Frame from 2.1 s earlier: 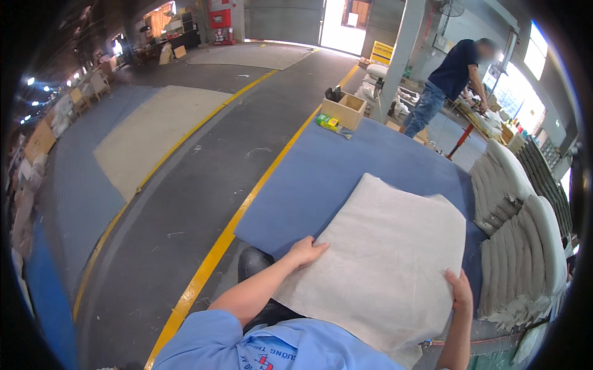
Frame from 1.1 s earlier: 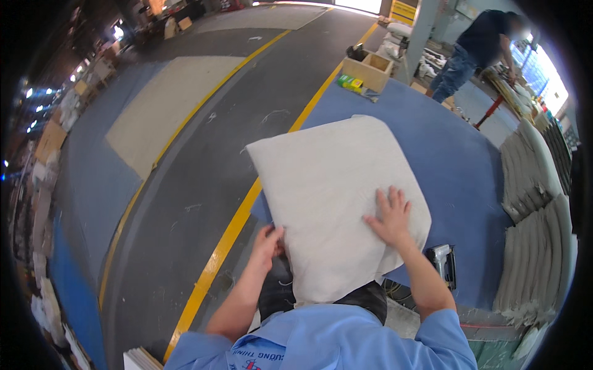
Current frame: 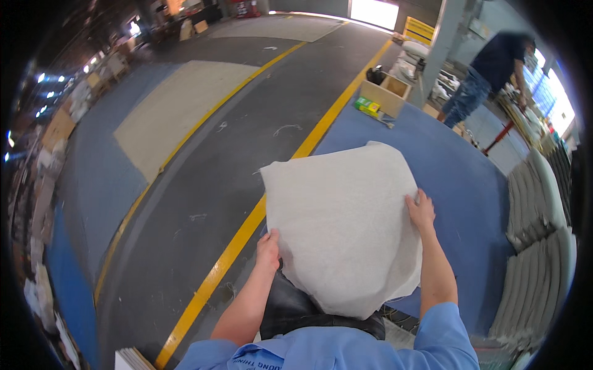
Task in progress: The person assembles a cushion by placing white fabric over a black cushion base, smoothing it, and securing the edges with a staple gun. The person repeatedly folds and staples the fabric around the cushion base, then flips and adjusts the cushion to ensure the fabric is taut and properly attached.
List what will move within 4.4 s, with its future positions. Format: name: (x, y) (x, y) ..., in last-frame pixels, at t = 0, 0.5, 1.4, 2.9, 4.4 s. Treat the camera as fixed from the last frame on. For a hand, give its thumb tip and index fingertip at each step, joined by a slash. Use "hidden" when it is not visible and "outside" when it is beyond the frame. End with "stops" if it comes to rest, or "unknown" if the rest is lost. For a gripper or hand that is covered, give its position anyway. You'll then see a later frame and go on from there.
cushion with black base and white fabric cover: (341, 227) (331, 229) (337, 224) (332, 227) (328, 228)
left hand: (272, 229)/(275, 228) (265, 235)/(270, 236) (265, 231)/(268, 235) (258, 235)/(263, 241) (263, 233)/(267, 240)
right hand: (397, 198)/(410, 187) (318, 269)/(320, 234) (290, 283)/(282, 272) (271, 234)/(262, 214) (368, 225)/(373, 191)

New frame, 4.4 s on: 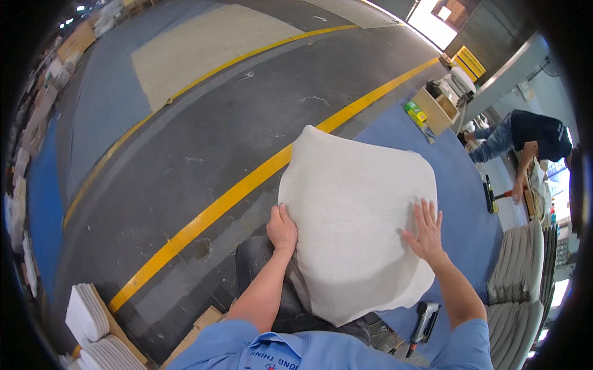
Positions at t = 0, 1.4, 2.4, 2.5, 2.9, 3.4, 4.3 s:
cushion with black base and white fabric cover: (357, 222) (353, 217) (354, 219) (357, 220) (348, 222) (330, 216) (341, 216)
left hand: (283, 204)/(283, 212) (278, 207)/(279, 215) (295, 228)/(296, 230) (294, 226)/(297, 230) (284, 221)/(288, 230) (265, 230)/(272, 239) (276, 227)/(285, 232)
right hand: (396, 234)/(413, 201) (345, 263)/(359, 225) (297, 254)/(297, 218) (296, 254)/(296, 218) (378, 209)/(389, 193) (414, 196)/(416, 201) (270, 197)/(273, 182)

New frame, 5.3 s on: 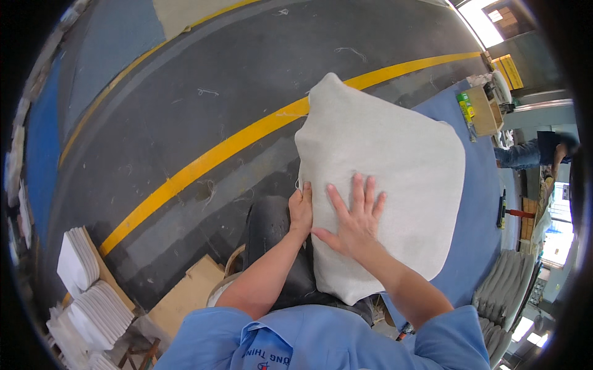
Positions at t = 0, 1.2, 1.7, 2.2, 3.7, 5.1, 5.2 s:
cushion with black base and white fabric cover: (380, 185) (379, 186) (376, 188) (383, 196) (378, 190) (433, 220) (407, 205)
left hand: (305, 182)/(313, 195) (307, 182)/(313, 197) (302, 169)/(307, 179) (305, 177)/(317, 179) (309, 166)/(307, 167) (423, 284)/(421, 281) (390, 280)/(387, 277)
right hand: (318, 231)/(333, 187) (320, 187)/(339, 139) (350, 196)/(363, 160) (328, 224)/(341, 185) (419, 178)/(429, 167) (439, 259)/(436, 244) (410, 277)/(401, 265)

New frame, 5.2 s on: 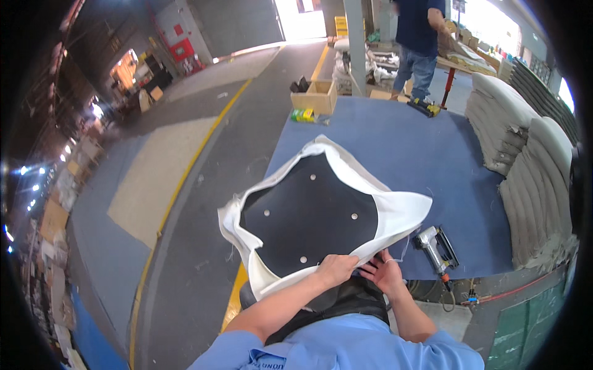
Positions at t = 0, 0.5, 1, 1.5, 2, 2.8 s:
cushion with black base and white fabric cover: (310, 215) (325, 215) (327, 215) (328, 216) (326, 216) (323, 216)
silver and black pneumatic staple gun: (435, 249) (435, 249) (435, 249) (435, 249) (448, 248) (377, 271)
right hand: (386, 245)/(372, 245) (370, 265)/(369, 256) (364, 261)/(365, 256) (414, 221)/(413, 221) (441, 256)/(450, 246) (368, 284)/(372, 259)

